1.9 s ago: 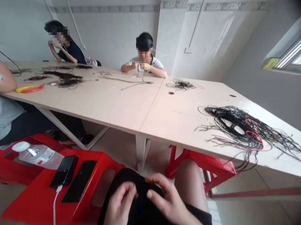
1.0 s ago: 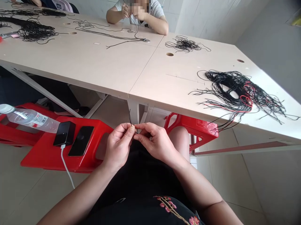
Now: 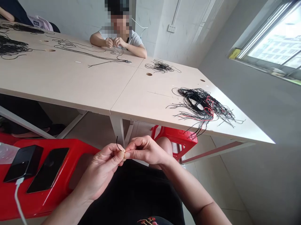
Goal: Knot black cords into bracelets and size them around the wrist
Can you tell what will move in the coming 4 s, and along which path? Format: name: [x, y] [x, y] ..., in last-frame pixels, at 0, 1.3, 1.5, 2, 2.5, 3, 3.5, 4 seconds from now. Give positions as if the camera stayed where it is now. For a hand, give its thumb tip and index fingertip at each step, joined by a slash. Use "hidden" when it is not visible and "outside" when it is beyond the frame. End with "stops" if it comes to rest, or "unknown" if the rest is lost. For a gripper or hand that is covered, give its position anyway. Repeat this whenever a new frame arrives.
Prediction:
black knotted cord: [121, 149] [126, 122] [148, 85] [148, 85] [145, 90] [145, 89] [129, 92] [100, 170]
left hand: [124, 152]/[122, 155] [121, 123]/[119, 127] [144, 87]/[141, 90] [147, 87]/[143, 85] [143, 92]/[142, 89] [143, 92]/[142, 90] [152, 112]/[153, 112] [105, 175]/[107, 173]
right hand: [124, 161]/[123, 160] [168, 112]/[168, 117] [184, 86]/[186, 91] [171, 93]/[173, 93] [169, 95]/[169, 95] [170, 92]/[170, 93] [150, 109]/[153, 116] [99, 173]/[112, 177]

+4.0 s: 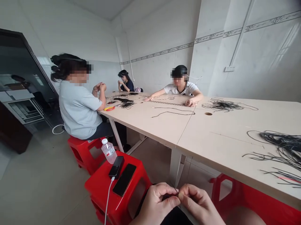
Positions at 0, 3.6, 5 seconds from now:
black knotted cord: [177, 191] [213, 218] [246, 207]
left hand: [183, 198]/[182, 198] outside/[214, 222] [249, 215]/[244, 212]
right hand: [180, 193]/[185, 206] [216, 220]/outside [250, 213]/[248, 222]

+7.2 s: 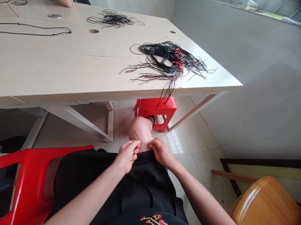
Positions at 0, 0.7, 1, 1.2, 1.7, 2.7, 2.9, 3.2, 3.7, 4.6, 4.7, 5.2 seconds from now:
black knotted cord: [143, 143] [138, 139] [138, 139] [138, 139] [141, 136] [144, 144] [145, 144] [147, 144] [137, 139] [131, 134] stops
left hand: [141, 141]/[138, 145] [140, 141]/[138, 144] [137, 140]/[137, 144] [139, 140]/[137, 143] [144, 142]/[141, 143] [144, 144]/[144, 148] [143, 144]/[144, 148] [144, 145]/[145, 149] [139, 138]/[140, 143] [135, 135]/[131, 139] [135, 134]/[131, 138] [134, 132]/[131, 136]
right hand: [152, 143]/[151, 149] [139, 141]/[139, 141] [140, 142]/[141, 139] [139, 141]/[139, 139] [140, 138]/[142, 140] [147, 145]/[141, 141] [148, 143]/[145, 145] [149, 138]/[150, 125] [136, 127]/[134, 115] [127, 114]/[132, 106] [126, 113]/[132, 106] [123, 111]/[131, 110]

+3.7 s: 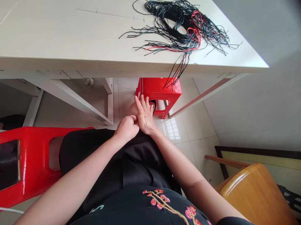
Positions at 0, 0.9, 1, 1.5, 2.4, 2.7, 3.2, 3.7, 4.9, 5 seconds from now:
black knotted cord: [137, 122] [130, 117] [130, 117] [131, 115] [137, 115] [140, 118] [139, 120] [135, 126] hidden hidden
left hand: [140, 121]/[140, 126] [135, 118]/[131, 122] [135, 118]/[131, 121] [134, 115]/[131, 119] [133, 114]/[134, 116] [135, 117]/[137, 120] [135, 120]/[138, 123] [130, 125]/[136, 119] [130, 126]/[133, 117] [130, 127]/[133, 118]
right hand: [136, 109]/[135, 96] [127, 94]/[133, 86] [126, 94]/[132, 87] [122, 91]/[131, 91] [128, 86]/[132, 94] [142, 90]/[137, 95] [145, 99]/[139, 98] [134, 109]/[128, 111] [128, 110]/[126, 113] [127, 110]/[126, 113]

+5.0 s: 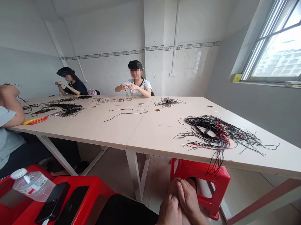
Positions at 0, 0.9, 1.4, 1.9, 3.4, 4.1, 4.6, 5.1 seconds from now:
black knotted cord: hidden hidden [182, 199] [187, 202] outside outside [196, 223] outside
left hand: [178, 207]/[180, 195] [180, 210]/[181, 200] [179, 198]/[183, 201] [180, 196]/[183, 202] outside outside [192, 219]/outside outside
right hand: [178, 183]/[175, 187] [176, 185]/[175, 188] [182, 176]/[181, 181] [193, 182]/[190, 181] outside/[212, 213] outside/[202, 216] outside outside/[195, 198]

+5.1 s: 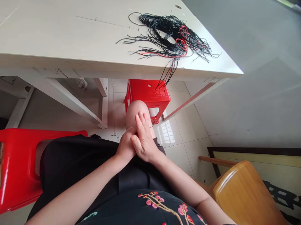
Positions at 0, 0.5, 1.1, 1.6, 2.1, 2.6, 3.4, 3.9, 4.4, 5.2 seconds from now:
black knotted cord: [137, 133] [135, 130] [145, 132] [141, 135] [141, 132] [144, 129] [131, 136] hidden hidden [123, 115]
left hand: [141, 133]/[143, 134] [138, 130]/[138, 132] [141, 136]/[141, 140] [137, 134]/[137, 138] [136, 135]/[137, 139] [138, 136]/[139, 135] [132, 137]/[134, 138] [131, 126]/[131, 127] [129, 122]/[130, 120] [124, 118]/[125, 122]
right hand: [131, 139]/[136, 115] [133, 137]/[133, 121] [136, 166]/[139, 146] [147, 148]/[146, 141] [145, 133]/[143, 136] [125, 152]/[131, 126] [126, 147]/[131, 121] [119, 125]/[121, 106] [114, 118]/[115, 100] [115, 94]/[125, 90]

